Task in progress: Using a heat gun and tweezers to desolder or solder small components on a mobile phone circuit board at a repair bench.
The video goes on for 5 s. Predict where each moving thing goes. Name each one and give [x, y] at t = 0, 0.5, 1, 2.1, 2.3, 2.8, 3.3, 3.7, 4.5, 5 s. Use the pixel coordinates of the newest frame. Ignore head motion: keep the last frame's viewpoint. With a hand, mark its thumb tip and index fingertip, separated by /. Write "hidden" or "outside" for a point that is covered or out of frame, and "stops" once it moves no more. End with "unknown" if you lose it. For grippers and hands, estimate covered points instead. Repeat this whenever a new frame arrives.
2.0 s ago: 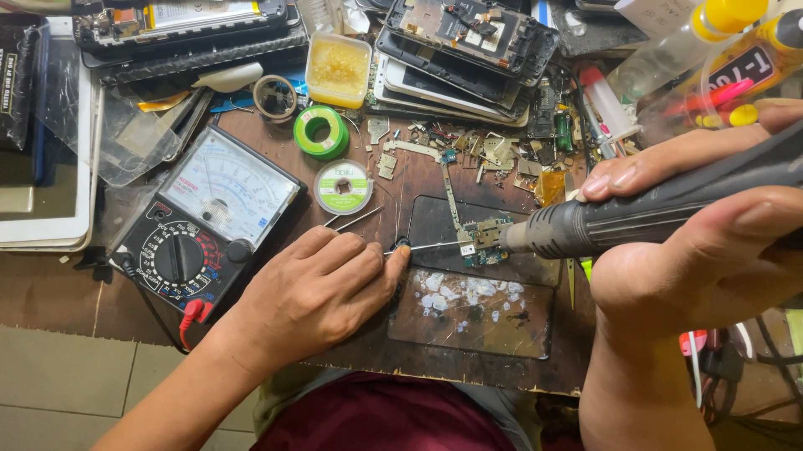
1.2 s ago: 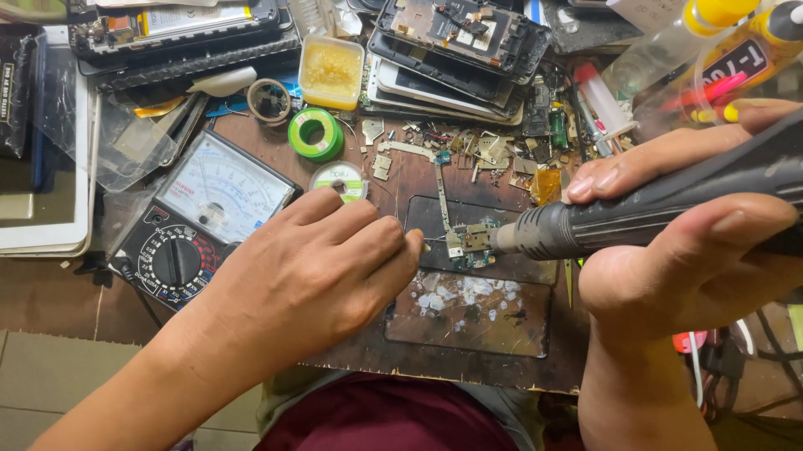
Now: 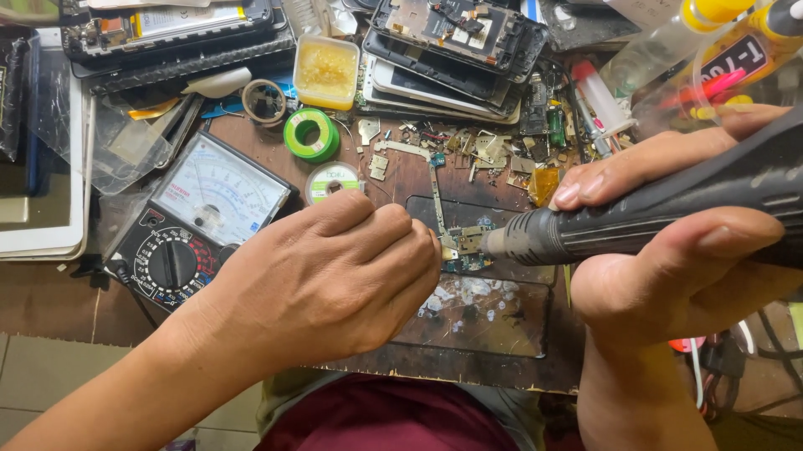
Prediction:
black hot air gun: [642, 219] [644, 221] [649, 225] [646, 221] [640, 218] [635, 218] [635, 218] [638, 217] [689, 209] [655, 221]
metal tweezers with cream end: hidden hidden hidden hidden [431, 254] [414, 256] [412, 255] [414, 254] [415, 253] [408, 247]
left hand: [444, 250]/[404, 259] [474, 253]/[436, 275] [505, 291]/[473, 286] [443, 261]/[409, 281] [426, 276]/[408, 257] [382, 267]/[389, 255] [382, 264]/[387, 258] [386, 262]/[388, 259] [375, 259]/[393, 255] [365, 247]/[382, 248]
right hand: [736, 217]/[703, 151] [720, 220]/[679, 191] [720, 227]/[672, 216] [735, 218]/[702, 147] [743, 213]/[711, 142] [739, 214]/[701, 151] [719, 212]/[691, 166] [738, 214]/[700, 144] [762, 216]/[739, 148] [736, 232]/[686, 208]

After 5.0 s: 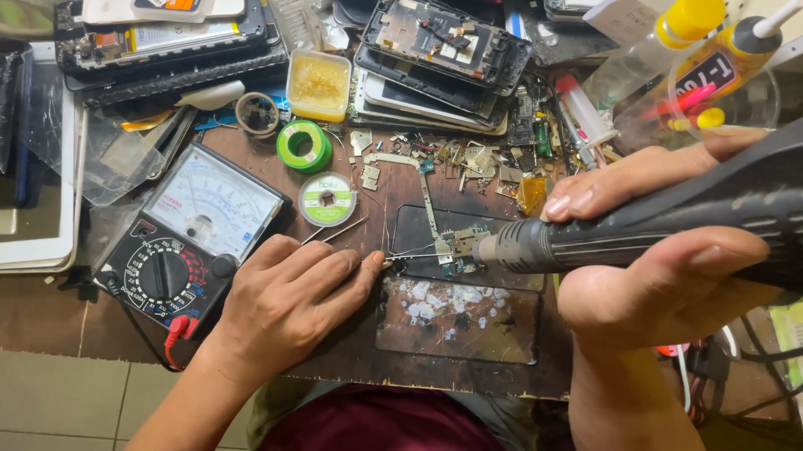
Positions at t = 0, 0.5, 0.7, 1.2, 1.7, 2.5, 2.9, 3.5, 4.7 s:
black hot air gun: [637, 229] [609, 230] [604, 229] [594, 233] [604, 232] [609, 229] [614, 228] [616, 225] [622, 218]
right hand: [711, 239]/[667, 217] [702, 240]/[668, 155] [692, 237]/[674, 176] [683, 245]/[679, 159] [694, 234]/[684, 143] [704, 224]/[683, 138] [714, 220]/[690, 132] [715, 211]/[680, 133] [717, 190]/[640, 194]

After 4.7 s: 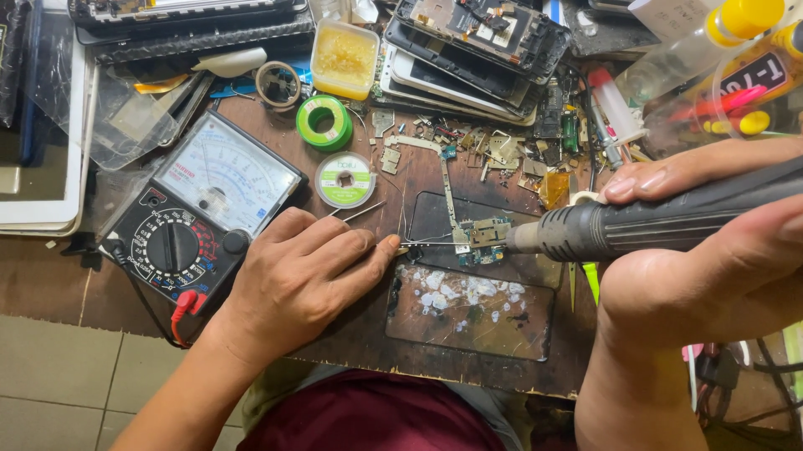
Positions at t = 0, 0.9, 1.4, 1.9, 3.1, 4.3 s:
black hot air gun: [675, 219] [668, 226] [660, 229] [672, 223] [686, 214] [687, 212]
right hand: outside/[689, 196] outside/[763, 136] [797, 225]/[749, 140] outside/[770, 130] outside/[692, 199] outside/[698, 196]

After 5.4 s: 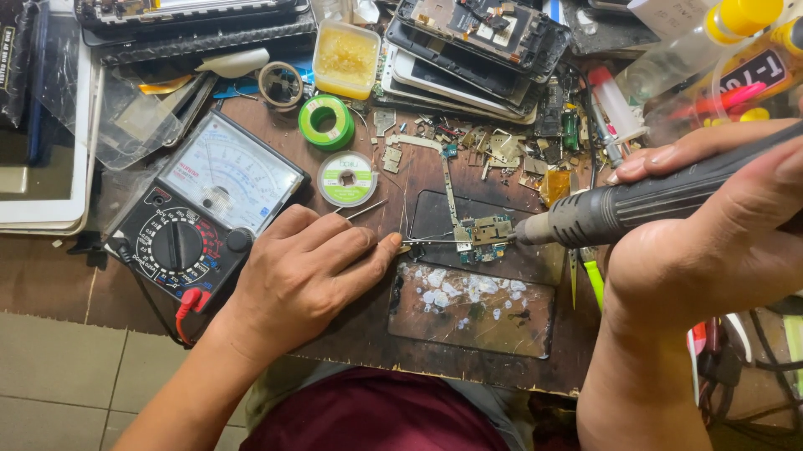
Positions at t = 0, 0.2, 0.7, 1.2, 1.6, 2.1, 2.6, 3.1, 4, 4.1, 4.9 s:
black hot air gun: [678, 198] [688, 205] [670, 208] [653, 191] [630, 137] [658, 156] [647, 157] [641, 159] stops
metal tweezers with cream end: [418, 242] [418, 241] [417, 242] [410, 238] [405, 237] [414, 226] stops
left hand: [385, 241]/[396, 243] [384, 241]/[394, 243] [384, 241]/[395, 243] [380, 239]/[383, 244] [383, 237]/[375, 246] [381, 232]/[392, 229] stops
right hand: outside/[690, 176] outside/[689, 183] outside/[669, 192] [798, 171]/[764, 102] [741, 79]/[715, 46] [784, 131]/[689, 117] [765, 135]/[655, 149] [756, 139]/[679, 114] [743, 137]/[647, 150] [737, 137]/[642, 151] [748, 142]/[650, 144]

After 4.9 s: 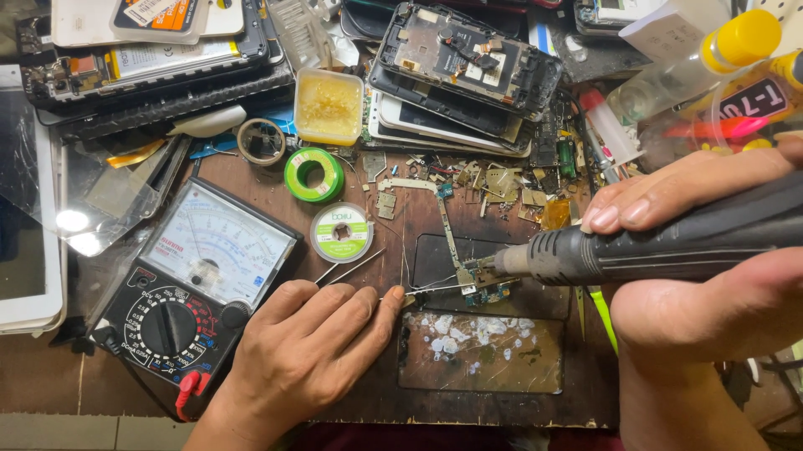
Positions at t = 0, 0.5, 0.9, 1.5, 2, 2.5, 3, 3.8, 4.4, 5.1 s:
black hot air gun: [665, 247] [697, 255] [710, 261] [697, 259] [698, 265] [694, 265] [697, 266] [697, 266] [697, 265] [688, 261]
metal tweezers with cream end: [422, 291] [431, 303] [425, 312] [474, 347] [456, 374] [322, 368] [470, 304] [503, 304] [496, 292] [431, 284]
left hand: [388, 301]/[398, 294] [386, 328]/[411, 302] [366, 305]/[411, 287] [437, 331]/[456, 311] [431, 346]/[442, 336] [327, 398]/[392, 329] [425, 313]/[457, 308] [465, 309]/[485, 301] [437, 285]/[478, 290] [390, 290]/[402, 289]
right hand: [800, 270]/[667, 209] outside/[758, 167] outside/[779, 171] outside/[763, 164] outside/[763, 171] outside/[756, 168] outside/[750, 188] outside/[752, 172] outside/[757, 167] outside/[754, 161]

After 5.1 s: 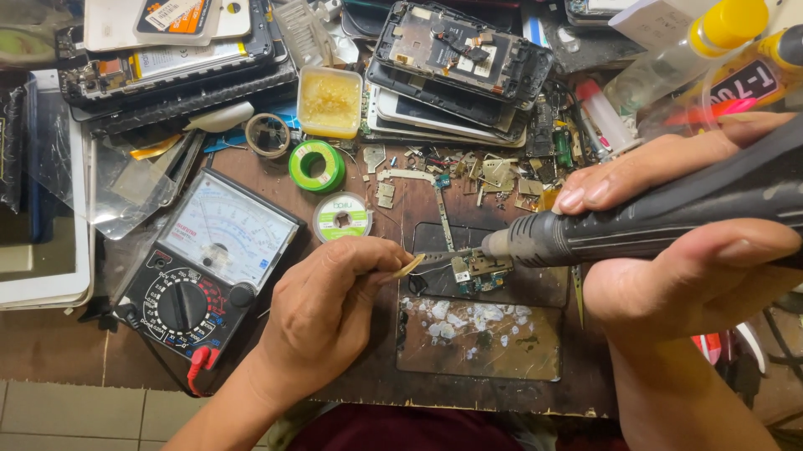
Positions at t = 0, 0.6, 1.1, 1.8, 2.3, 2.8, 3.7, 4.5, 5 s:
metal tweezers with cream end: [419, 261] [449, 263] [452, 263] [463, 260] [446, 261] [421, 259] [416, 260] [413, 259] [453, 259]
left hand: [379, 266]/[391, 265] [387, 259]/[431, 264] [390, 253]/[431, 266] [399, 252]/[444, 261] [381, 256]/[423, 264] [367, 255]/[397, 257] [376, 262]/[391, 258] [374, 263]/[389, 262] [424, 279]/[427, 291]
right hand: [742, 228]/[719, 128] [748, 257]/[733, 167] [742, 258]/[720, 115] [734, 252]/[716, 138] [751, 243]/[714, 138] [757, 249]/[725, 122] [756, 237]/[711, 113] [759, 230]/[703, 126] [765, 237]/[703, 138]

